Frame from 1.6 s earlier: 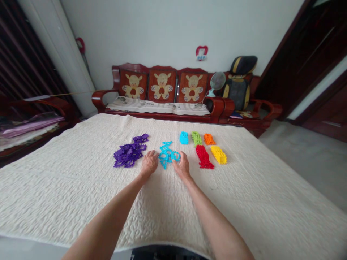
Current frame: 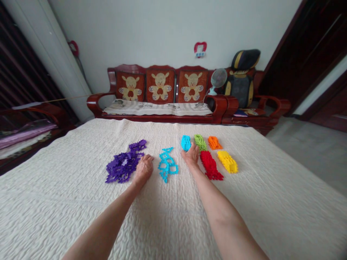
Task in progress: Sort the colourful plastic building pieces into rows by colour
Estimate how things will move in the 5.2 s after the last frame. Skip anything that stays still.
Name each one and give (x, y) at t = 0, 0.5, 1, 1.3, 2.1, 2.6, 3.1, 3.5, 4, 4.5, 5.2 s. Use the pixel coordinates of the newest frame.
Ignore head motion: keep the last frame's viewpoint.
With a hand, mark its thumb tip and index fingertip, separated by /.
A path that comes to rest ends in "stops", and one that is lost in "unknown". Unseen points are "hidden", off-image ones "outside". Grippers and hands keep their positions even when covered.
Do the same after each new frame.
light blue square frame piece: (170, 162) (170, 162) (171, 162) (171, 159) (189, 150) (188, 148) hidden hidden hidden hidden hidden
light blue square frame piece: (173, 169) (173, 169) (173, 169) (173, 169) (173, 169) (173, 169) (173, 169) (173, 170) (176, 166) (179, 165) (188, 151)
right hand: (184, 149)/(190, 143) (175, 154)/(169, 149) (172, 159)/(172, 158) (172, 158)/(172, 157) (189, 149)/(189, 148) (189, 148)/(190, 146) (182, 163)/(179, 161) (175, 175)/(174, 167) (179, 170)/(176, 165) (183, 167)/(180, 160) (190, 152)/(189, 148)

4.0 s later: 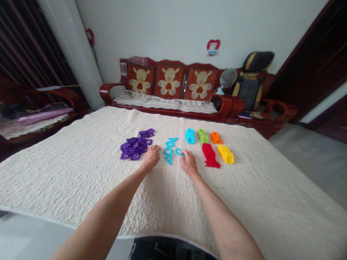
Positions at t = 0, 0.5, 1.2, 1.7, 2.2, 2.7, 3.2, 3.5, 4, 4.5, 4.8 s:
light blue square frame piece: (180, 152) (183, 153) (191, 142) (191, 141) (192, 141) (191, 140) hidden hidden hidden hidden hidden
light blue square frame piece: (170, 144) (170, 144) (170, 144) (170, 144) (170, 144) (170, 144) (170, 144) (170, 144) (171, 145) (173, 142) (180, 142)
right hand: (182, 156)/(180, 152) (186, 154)/(184, 148) (194, 143)/(192, 140) (195, 142)/(193, 138) (194, 143)/(194, 138) (190, 148)/(190, 141) (177, 151)/(172, 147) (174, 148)/(169, 146) (174, 148)/(171, 146) (176, 143)/(172, 143) (184, 144)/(182, 142)

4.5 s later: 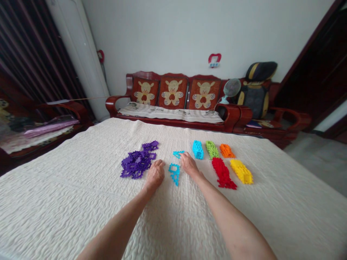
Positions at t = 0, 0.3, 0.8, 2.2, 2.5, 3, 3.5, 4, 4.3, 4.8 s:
light blue square frame piece: (178, 156) (187, 156) (192, 162) (200, 155) (200, 155) (199, 155) hidden hidden hidden hidden
light blue square frame piece: (174, 169) (174, 169) (174, 169) (174, 169) (174, 169) (174, 169) (174, 169) (192, 168) (192, 173) (193, 169)
right hand: (182, 158)/(178, 158) (191, 159)/(188, 156) (189, 165)/(195, 162) (197, 157)/(205, 151) (197, 158)/(205, 151) (193, 163)/(195, 157) (177, 169)/(178, 168) (197, 171)/(194, 168) (196, 173)/(197, 167) (190, 173)/(195, 165)

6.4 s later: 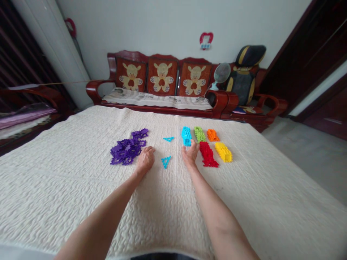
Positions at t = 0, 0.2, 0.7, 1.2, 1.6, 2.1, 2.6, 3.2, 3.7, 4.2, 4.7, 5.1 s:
light blue triangle piece: (166, 161) (166, 161) (166, 163) (167, 161) (165, 162) (167, 163) (178, 157) (181, 158) (181, 159) (186, 152) (188, 143) (187, 144)
right hand: (184, 147)/(189, 140) (177, 156)/(176, 150) (165, 165)/(164, 160) (164, 165)/(167, 158) (166, 167)/(164, 158) (169, 166)/(165, 158) (180, 161)/(178, 151) (179, 162)/(177, 152) (183, 165)/(179, 159) (184, 154)/(186, 150) (185, 142)/(189, 140) (185, 143)/(188, 140)

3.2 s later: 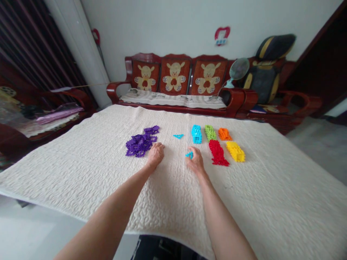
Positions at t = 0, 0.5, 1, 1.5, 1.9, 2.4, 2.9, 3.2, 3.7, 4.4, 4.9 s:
light blue triangle piece: (190, 155) (190, 156) (195, 149) (198, 141) (197, 141) (197, 142) (197, 143) (197, 143) (197, 143) (197, 143) hidden
light blue triangle piece: (179, 136) (179, 136) (179, 136) (179, 136) (179, 136) (179, 136) (177, 137) (176, 140) (191, 156) (194, 155) (196, 142)
right hand: (188, 158)/(187, 148) (192, 162)/(188, 156) (193, 151)/(195, 147) (194, 140)/(199, 137) (194, 141)/(198, 138) (195, 141)/(199, 138) (180, 141)/(177, 136) (180, 141)/(177, 139) (196, 158)/(193, 153) (198, 156)/(196, 152) (200, 143)/(197, 140)

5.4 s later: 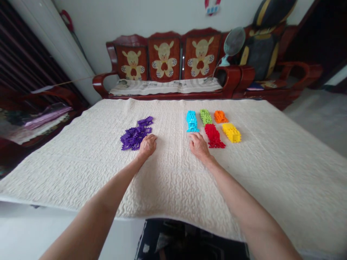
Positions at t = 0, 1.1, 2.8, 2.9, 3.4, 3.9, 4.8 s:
pile of purple building pieces: (136, 136) (138, 135) hidden (153, 136) (152, 138) (152, 137) (157, 138)
left hand: (154, 140)/(158, 139) (122, 134)/(122, 132) unknown
right hand: (194, 140)/(188, 135) (197, 149)/(193, 148) (198, 149)/(195, 149) (197, 147)/(193, 147) (151, 150)/(154, 131) (158, 142)/(156, 132) (171, 145)/(170, 136)

